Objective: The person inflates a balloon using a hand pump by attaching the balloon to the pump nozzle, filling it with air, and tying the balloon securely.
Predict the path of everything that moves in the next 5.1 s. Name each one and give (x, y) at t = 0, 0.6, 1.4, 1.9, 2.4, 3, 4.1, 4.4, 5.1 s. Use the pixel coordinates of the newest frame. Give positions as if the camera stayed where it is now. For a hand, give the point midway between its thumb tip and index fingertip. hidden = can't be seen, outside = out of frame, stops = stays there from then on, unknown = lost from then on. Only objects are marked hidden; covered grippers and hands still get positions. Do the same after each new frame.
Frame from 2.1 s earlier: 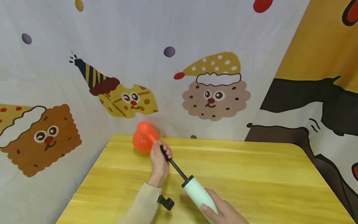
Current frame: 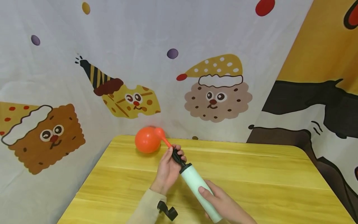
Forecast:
orange balloon: (159, 133) (154, 134) (161, 131) (143, 129) (164, 131) (141, 128) (143, 127) (149, 128) (139, 129)
mint green hand pump: (194, 182) (194, 190) (192, 180) (201, 196) (196, 180) (199, 194) (201, 194) (196, 189) (197, 193)
left hand: (174, 148) (167, 147) (174, 147) (159, 142) (177, 149) (158, 143) (161, 141) (167, 146) (158, 144)
right hand: (199, 186) (200, 196) (194, 189) (206, 209) (198, 190) (204, 204) (206, 203) (200, 198) (201, 202)

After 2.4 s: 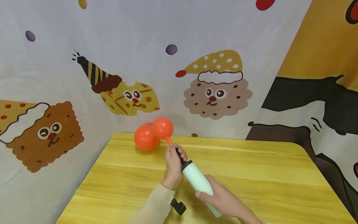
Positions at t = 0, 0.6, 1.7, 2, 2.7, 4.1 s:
orange balloon: (163, 128) (140, 126) (143, 125) (148, 126) (138, 126) (137, 120)
mint green hand pump: (195, 177) (199, 191) (200, 191) (196, 186) (196, 191) (190, 190)
left hand: (176, 146) (157, 141) (160, 139) (167, 143) (157, 141) (154, 140)
right hand: (198, 187) (204, 202) (206, 201) (199, 195) (201, 199) (194, 198)

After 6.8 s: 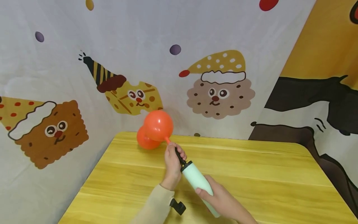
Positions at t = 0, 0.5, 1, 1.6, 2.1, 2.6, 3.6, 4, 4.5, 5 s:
orange balloon: (158, 126) (139, 120) (157, 125) (139, 118) (154, 124) (140, 121) (151, 121) (134, 123) (153, 120) (138, 116)
mint green hand pump: (195, 177) (203, 188) (199, 182) (202, 186) (198, 182) (196, 187) (192, 177) (202, 191) (192, 177) (203, 193)
left hand: (176, 146) (162, 138) (176, 145) (161, 137) (173, 145) (160, 140) (170, 143) (158, 137) (172, 143) (160, 137)
right hand: (199, 184) (211, 195) (203, 188) (209, 193) (202, 189) (204, 193) (198, 185) (209, 198) (196, 183) (210, 199)

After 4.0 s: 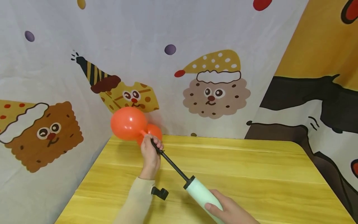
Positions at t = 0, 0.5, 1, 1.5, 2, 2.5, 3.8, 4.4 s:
orange balloon: (129, 124) (148, 121) (133, 116) (146, 119) (140, 119) (136, 113) (155, 120) (142, 120)
mint green hand pump: (198, 192) (188, 177) (199, 193) (192, 181) (192, 183) (197, 187) (192, 177) (195, 186)
left hand: (153, 138) (168, 143) (156, 138) (169, 144) (162, 141) (158, 137) (173, 142) (164, 137)
right hand: (205, 198) (193, 183) (207, 199) (196, 187) (199, 188) (203, 193) (197, 181) (203, 191)

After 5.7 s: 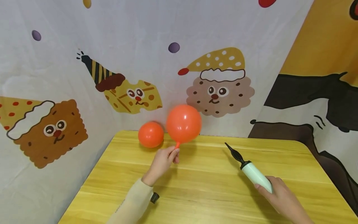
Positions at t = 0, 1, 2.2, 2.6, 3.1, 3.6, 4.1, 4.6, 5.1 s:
orange balloon: (183, 124) (194, 132) (203, 139) (210, 136) (214, 132) (196, 136) (185, 148) (182, 156) (185, 157)
mint green hand pump: (255, 175) (260, 178) (264, 181) stops
left hand: (180, 154) (184, 160) (203, 169) (202, 176) (203, 183) (205, 184) (208, 173) (207, 173) (209, 178)
right hand: (262, 182) (259, 180) (199, 161) (206, 156) (215, 152) (205, 159) (200, 165) (200, 170) (202, 177)

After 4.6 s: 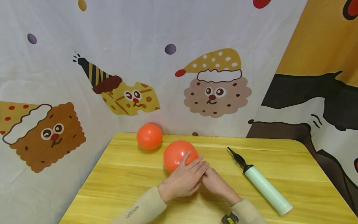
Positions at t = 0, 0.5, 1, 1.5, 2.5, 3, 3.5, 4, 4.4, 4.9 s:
orange balloon: (181, 157) (183, 158) (186, 160) (185, 160) (184, 162) (189, 167) (189, 166) (187, 162) (184, 167) (182, 169)
left hand: (206, 174) (208, 179) (214, 190) (209, 190) (209, 175) (216, 194) (215, 195) (213, 183) (207, 174) (206, 171)
right hand: (199, 171) (201, 178) (205, 189) (214, 193) (232, 188) (231, 197) (230, 196) (240, 183) (244, 163) (246, 150)

